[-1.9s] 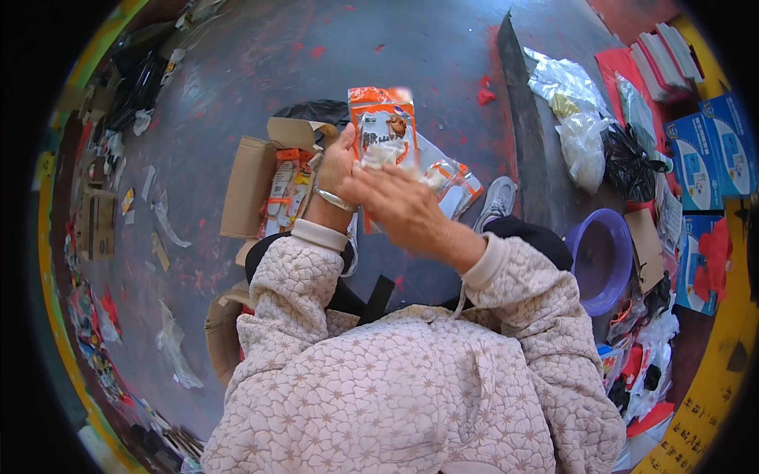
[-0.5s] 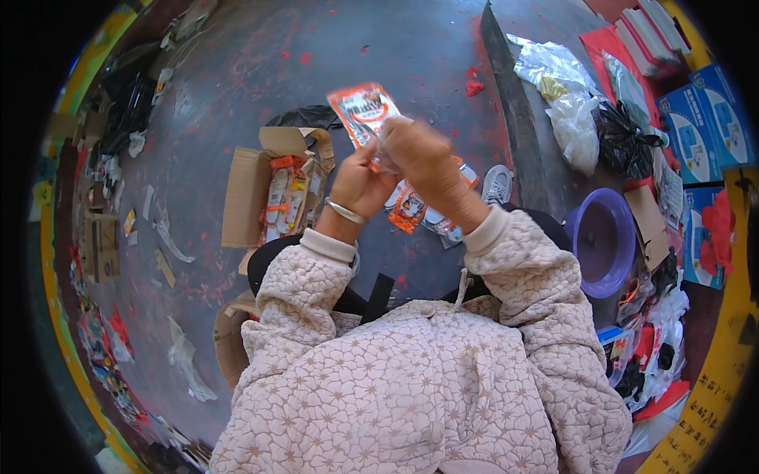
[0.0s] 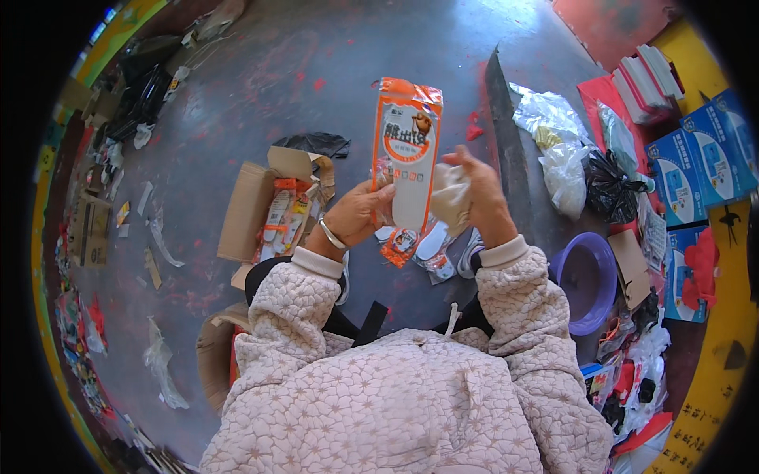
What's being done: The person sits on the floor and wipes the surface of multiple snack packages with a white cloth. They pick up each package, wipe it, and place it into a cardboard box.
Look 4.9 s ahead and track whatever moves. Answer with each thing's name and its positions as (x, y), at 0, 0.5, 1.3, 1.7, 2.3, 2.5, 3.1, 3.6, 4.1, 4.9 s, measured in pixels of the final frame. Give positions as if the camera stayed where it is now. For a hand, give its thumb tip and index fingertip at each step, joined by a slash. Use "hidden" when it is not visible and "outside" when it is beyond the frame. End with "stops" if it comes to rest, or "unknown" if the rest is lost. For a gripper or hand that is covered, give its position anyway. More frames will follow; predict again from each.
orange and clear insole package: (406, 154) (428, 168) (401, 193) (401, 201) (413, 213) (402, 215) (389, 188) (391, 185) (401, 188) (373, 150)
white cloth: (451, 193) (456, 215) (446, 237) (423, 140) (492, 145) (418, 150) (479, 193) (438, 234) (451, 228) (412, 246)
left hand: (390, 182)/(410, 181) (384, 194)/(398, 194) (385, 189)/(405, 175) (394, 202)/(411, 174) (388, 184)/(418, 175) (380, 174)/(418, 174) (352, 160)/(390, 151) (357, 157)/(389, 148) (361, 160)/(386, 149) (359, 150)/(388, 144)
right hand: (455, 154)/(443, 160) (442, 163)/(435, 165) (417, 194)/(414, 196) (431, 175)/(431, 151) (502, 129)/(501, 122) (422, 178)/(421, 158) (477, 166)/(466, 176) (410, 205)/(405, 207) (427, 198)/(419, 197) (405, 220)/(393, 201)

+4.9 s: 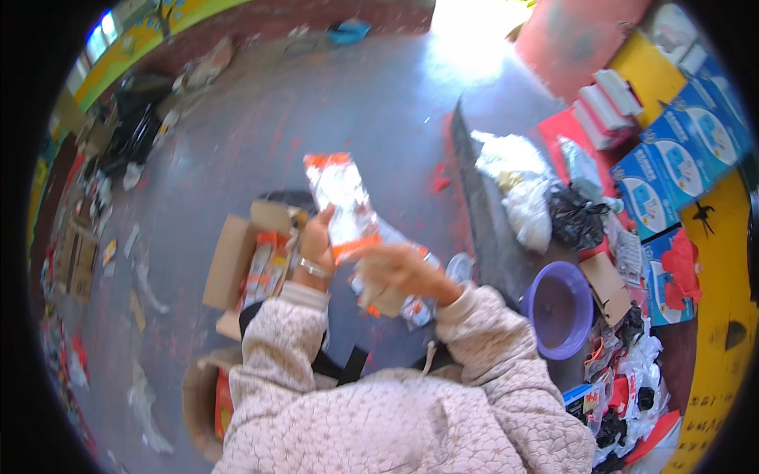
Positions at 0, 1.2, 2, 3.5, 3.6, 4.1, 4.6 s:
orange and clear insole package: (343, 205) (352, 216) (372, 236) (377, 232) (381, 233) (388, 246) (393, 233)
white cloth: (379, 288) (389, 282) (397, 273) (405, 208) (392, 232) (410, 270) (416, 253)
left hand: (330, 205)/(356, 198) (354, 231)/(365, 203) (361, 235)/(373, 236) (377, 260)/(386, 250) (376, 260)/(387, 249) (354, 280)/(381, 269) (366, 243)/(389, 238)
right hand: (372, 265)/(360, 249) (390, 236)/(380, 245) (390, 245)/(388, 241) (425, 200)/(428, 195) (405, 207)/(408, 202) (410, 208)/(385, 209) (408, 214)/(407, 214)

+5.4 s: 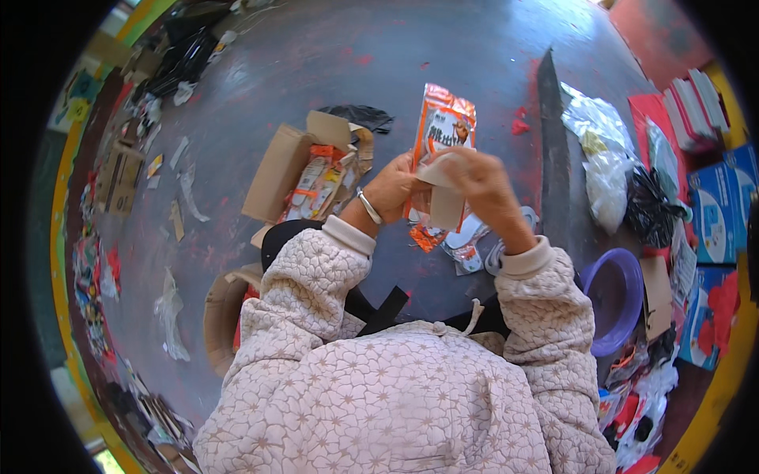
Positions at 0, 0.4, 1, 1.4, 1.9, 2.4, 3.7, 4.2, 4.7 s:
orange and clear insole package: (441, 152) (230, 146) (310, 199) (320, 191) (328, 198) (322, 194) stops
orange and clear insole package: (431, 233) (431, 233) (431, 233) (431, 233) (431, 233) (431, 233) (454, 206) (453, 205) (449, 118)
white cloth: (442, 190) (497, 182) (479, 183) (476, 184) (470, 187) (478, 172) (466, 203) (462, 195) (487, 166)
left hand: (436, 174)/(446, 156) (239, 164)/(237, 137) (313, 214)/(312, 200) (307, 224)/(301, 215) (317, 225)/(310, 215) (309, 208)/(295, 202) (405, 237)/(413, 214) (408, 240)/(415, 221) (434, 162)/(422, 158)
right hand: (452, 164)/(450, 156) (521, 138)/(505, 141) (492, 141)/(481, 148) (488, 142)/(477, 149) (479, 145)/(470, 155) (484, 135)/(478, 144) (444, 211)/(444, 203) (451, 204)/(453, 205) (475, 138)/(477, 140)

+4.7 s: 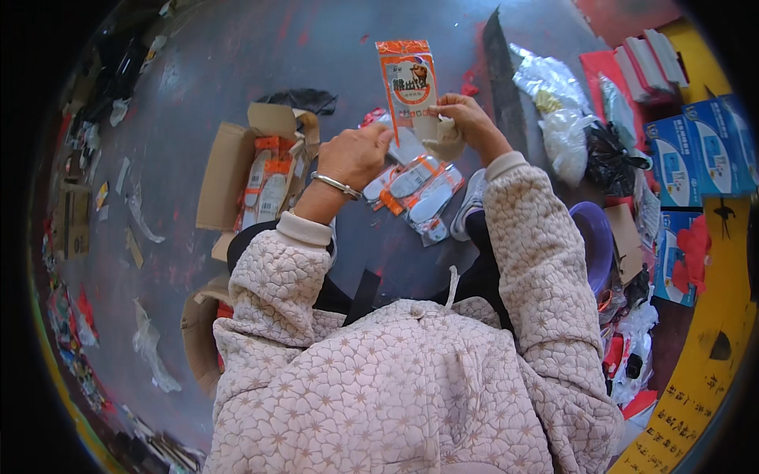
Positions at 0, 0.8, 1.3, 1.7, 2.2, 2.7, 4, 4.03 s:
orange and clear insole package: (410, 95) (417, 148) (424, 168) (416, 173) (392, 156) (351, 125) (366, 100) (361, 95)
white cloth: (445, 136) (491, 130) (414, 96) (399, 109) (410, 127) (455, 179) (400, 123) (399, 122)
left hand: (391, 140)/(377, 136) (411, 148)/(416, 132) (405, 172)/(415, 140) (398, 169)/(408, 141) (360, 116)/(393, 120) (314, 99)/(337, 91) (350, 114)/(384, 107) (341, 110)/(378, 103)
right hand: (429, 108)/(431, 110) (517, 90)/(502, 93) (427, 128)/(419, 114) (425, 124)/(418, 110) (390, 176)/(381, 169) (453, 141)/(443, 149) (386, 163)/(374, 136) (385, 167)/(371, 142)

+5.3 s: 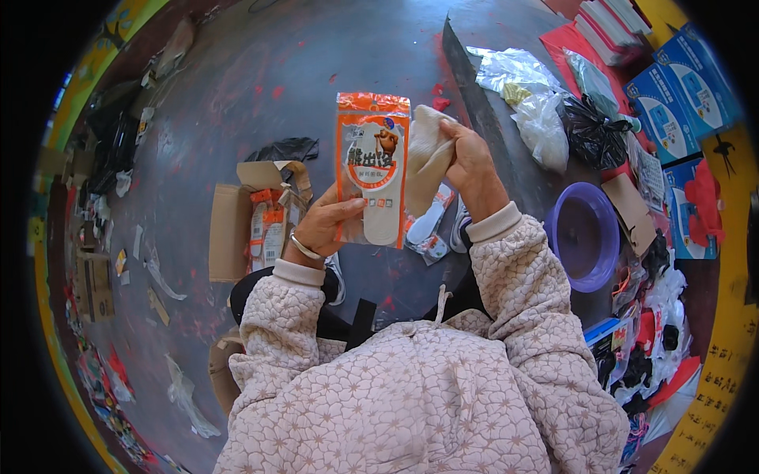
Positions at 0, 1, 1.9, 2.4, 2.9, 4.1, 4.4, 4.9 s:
orange and clear insole package: (371, 169) (378, 174) (386, 187) (400, 199) (389, 203) (389, 211) (357, 200) (328, 176)
white cloth: (428, 154) (432, 150) (448, 163) (440, 168) (440, 109) (413, 127) (354, 143) (339, 227)
left hand: (362, 199)/(374, 170) (354, 205)/(376, 172) (349, 201)/(381, 164) (383, 212)/(403, 187) (369, 201)/(389, 181) (365, 232)/(382, 195) (324, 177)/(356, 174) (294, 162)/(332, 152)
right hand: (442, 117)/(429, 113) (432, 121)/(429, 95) (429, 123)/(433, 122) (412, 138)/(415, 139) (420, 119)/(423, 108) (407, 118)/(411, 120) (364, 153)/(369, 148) (356, 213)/(348, 208)

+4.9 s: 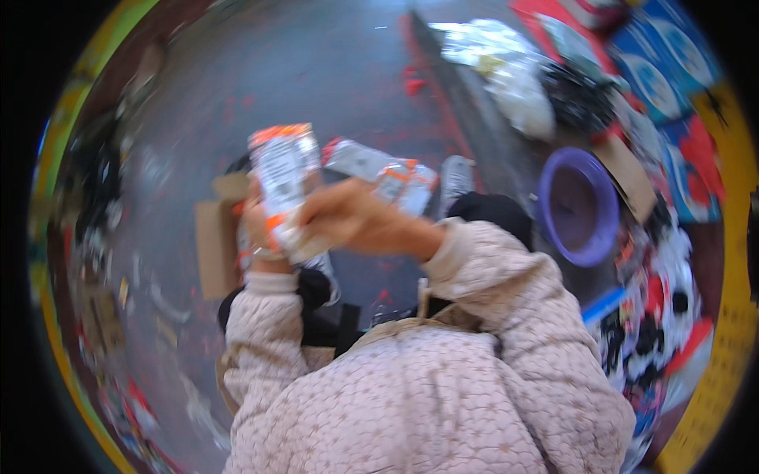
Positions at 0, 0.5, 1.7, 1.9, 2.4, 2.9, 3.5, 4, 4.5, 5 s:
orange and clear insole package: (288, 184) (334, 214) (310, 183) (355, 173) (322, 175) (342, 190) (198, 191) (201, 240) (247, 245) (249, 242)
white cloth: (298, 238) (326, 131) (362, 181) (375, 172) (359, 167) (322, 160) (358, 125) (352, 145) (342, 158) (343, 160)
left hand: (253, 176)/(288, 159) (299, 189)/(340, 176) (280, 180)/(309, 167) (330, 186)/(341, 171) (335, 206)/(332, 160) (327, 218)/(341, 180) (215, 231)/(208, 176) (217, 261)/(194, 240) (259, 268)/(240, 257) (254, 266)/(246, 259)
right hand: (312, 221)/(303, 216) (333, 137)/(336, 133) (345, 135)/(345, 148) (354, 137)/(357, 143) (356, 110)/(349, 118) (326, 158)/(318, 129) (355, 131)/(356, 121) (345, 144)/(347, 132) (338, 156)/(341, 145) (339, 159)/(342, 147)

